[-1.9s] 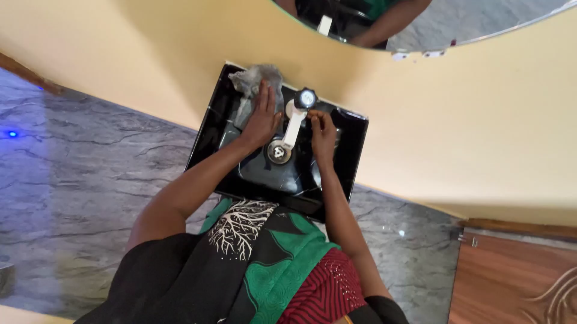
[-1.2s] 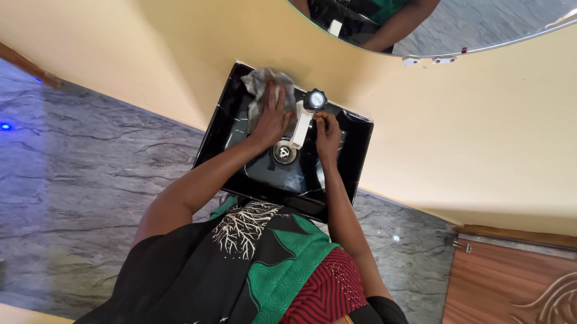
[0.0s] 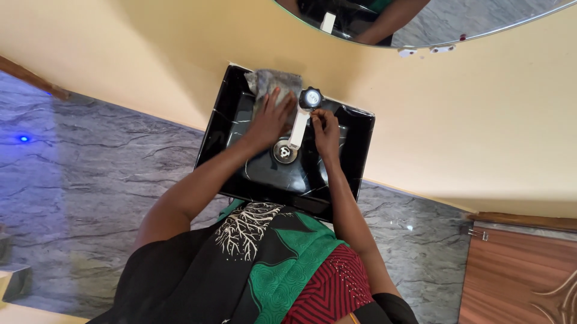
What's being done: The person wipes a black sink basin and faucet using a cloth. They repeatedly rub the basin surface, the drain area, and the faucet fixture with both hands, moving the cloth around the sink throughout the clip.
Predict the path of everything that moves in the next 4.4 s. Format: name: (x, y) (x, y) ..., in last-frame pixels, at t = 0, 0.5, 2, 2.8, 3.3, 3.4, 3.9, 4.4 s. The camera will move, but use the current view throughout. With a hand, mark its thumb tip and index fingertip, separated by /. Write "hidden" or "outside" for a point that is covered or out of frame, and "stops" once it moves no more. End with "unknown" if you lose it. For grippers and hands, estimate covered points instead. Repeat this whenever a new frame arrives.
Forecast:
gray cleaning cloth: (275, 90) (265, 110) (300, 128) (298, 118) (327, 127) (335, 122) (333, 117) (330, 117)
left hand: (292, 129)/(295, 98) (287, 121)/(264, 101) (302, 147)/(314, 132) (281, 103)/(289, 98) (282, 103)/(288, 96) (285, 104)/(291, 97) (291, 118)/(293, 100) (297, 122)/(291, 95)
right hand: (314, 117)/(314, 114) (313, 116)/(313, 114) (340, 114)/(339, 110) (282, 134)/(273, 121) (320, 141)/(305, 129) (329, 134)/(318, 117) (318, 114)/(321, 98) (315, 118)/(331, 102)

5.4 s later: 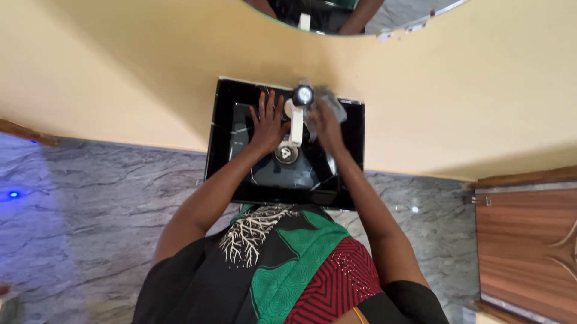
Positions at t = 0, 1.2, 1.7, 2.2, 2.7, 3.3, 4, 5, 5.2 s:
gray cleaning cloth: (325, 108) (307, 112) (268, 95) (255, 92) (259, 103) (254, 100) (269, 102) (256, 121) (254, 109)
left hand: (291, 125)/(280, 99) (279, 112)/(288, 103) (247, 101)/(251, 85) (274, 110)/(276, 102) (284, 122)/(266, 96) (265, 112)/(257, 107) (288, 126)/(287, 117) (282, 126)/(273, 124) (282, 120)/(267, 109)
right hand: (317, 112)/(320, 100) (312, 107)/(306, 101) (307, 106)/(307, 96) (308, 109)/(307, 103) (308, 109)/(306, 102) (307, 110)/(306, 100) (310, 107)/(310, 96) (306, 111)/(305, 99) (305, 113)/(306, 100)

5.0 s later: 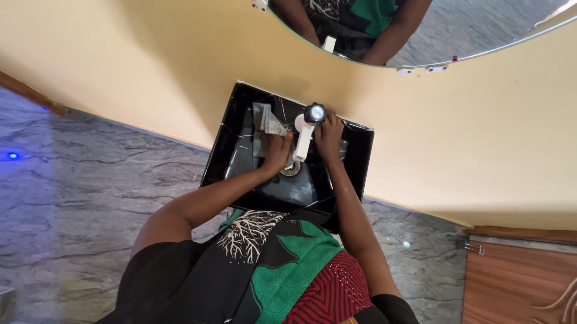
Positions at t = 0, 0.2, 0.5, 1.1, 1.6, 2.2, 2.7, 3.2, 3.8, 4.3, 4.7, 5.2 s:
gray cleaning cloth: (267, 126) (267, 114) (276, 115) (276, 110) (265, 122) (270, 116) (273, 143) (306, 144) (355, 133) (363, 137) (363, 145) (351, 164)
left hand: (291, 136)/(283, 132) (292, 129)/(280, 117) (300, 148)/(298, 122) (298, 134)/(295, 110) (292, 131)/(285, 136) (292, 133)/(282, 107) (286, 133)/(268, 122) (304, 142)/(300, 119) (287, 142)/(287, 126) (269, 156)/(275, 139) (272, 168)/(274, 161) (277, 175)/(277, 167)
right hand: (317, 125)/(319, 114) (316, 127)/(319, 115) (316, 128)/(318, 115) (316, 130)/(319, 116) (315, 131)/(317, 116) (315, 133)/(317, 118) (311, 136)/(314, 130) (313, 142)/(318, 135) (356, 136)/(357, 134) (345, 132)/(347, 123) (343, 136)/(350, 126) (337, 166)/(340, 159)

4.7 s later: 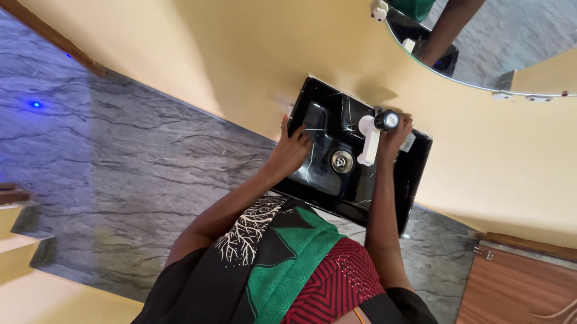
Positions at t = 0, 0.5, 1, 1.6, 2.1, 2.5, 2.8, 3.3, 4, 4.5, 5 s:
gray cleaning cloth: (403, 139) (386, 157) (391, 158) (356, 165) (347, 156) (392, 122) (348, 103) (359, 106) (374, 117) (365, 108) (357, 114)
left hand: (303, 150)/(305, 143) (307, 158)/(308, 150) (305, 176)/(308, 164) (319, 175)/(324, 150) (333, 166)/(339, 141) (340, 166)/(337, 134) (339, 161)/(340, 134) (340, 159)/(347, 138) (337, 156)/(346, 152) stops
right hand: (382, 126)/(393, 115) (371, 158)/(375, 150) (395, 161)/(396, 152) (363, 170)/(361, 159) (347, 154)/(346, 145) (373, 133)/(374, 123) (347, 100)/(349, 96) (349, 120)/(346, 110) (375, 116)/(376, 103) (357, 122)/(348, 105) (337, 103)/(343, 101)

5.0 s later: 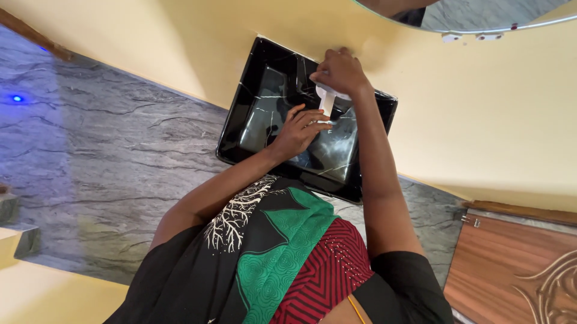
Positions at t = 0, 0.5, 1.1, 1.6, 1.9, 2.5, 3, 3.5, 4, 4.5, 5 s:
gray cleaning cloth: (335, 88) (346, 81) (317, 101) (318, 113) (326, 109) (361, 90) (369, 97) (386, 102) (359, 100) (355, 117) (328, 159)
left hand: (317, 131)/(328, 127) (318, 131)/(329, 128) (322, 130)/(306, 101) (323, 131)/(307, 96) (324, 131)/(307, 96) (323, 130)/(311, 98) (323, 131)/(314, 101) (322, 131)/(313, 103) (305, 125)/(305, 98) (273, 102)/(276, 88) (275, 105)/(274, 90)
right hand: (313, 78)/(320, 75) (359, 73)/(343, 66) (320, 110)/(315, 93) (317, 120)/(316, 108) (325, 117)/(323, 100) (356, 98)/(363, 86) (357, 103)/(357, 87) (393, 110)/(389, 97) (353, 109)/(360, 98) (347, 133)/(348, 121) (320, 167)/(328, 154)

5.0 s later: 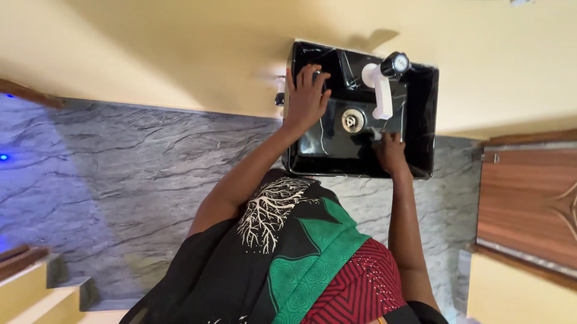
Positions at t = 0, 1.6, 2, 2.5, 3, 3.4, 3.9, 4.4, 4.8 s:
gray cleaning cloth: (382, 136) (313, 105) (319, 85) (318, 80) (333, 123) (328, 93) (324, 77) (324, 73) (321, 57)
right hand: (375, 145)/(381, 130) (312, 112)/(318, 103) (305, 106)/(307, 90) (306, 101)/(308, 82) (310, 132)/(309, 114) (306, 110)/(312, 90) (316, 98)/(324, 82) (315, 90)/(326, 80) (314, 75)/(320, 53)

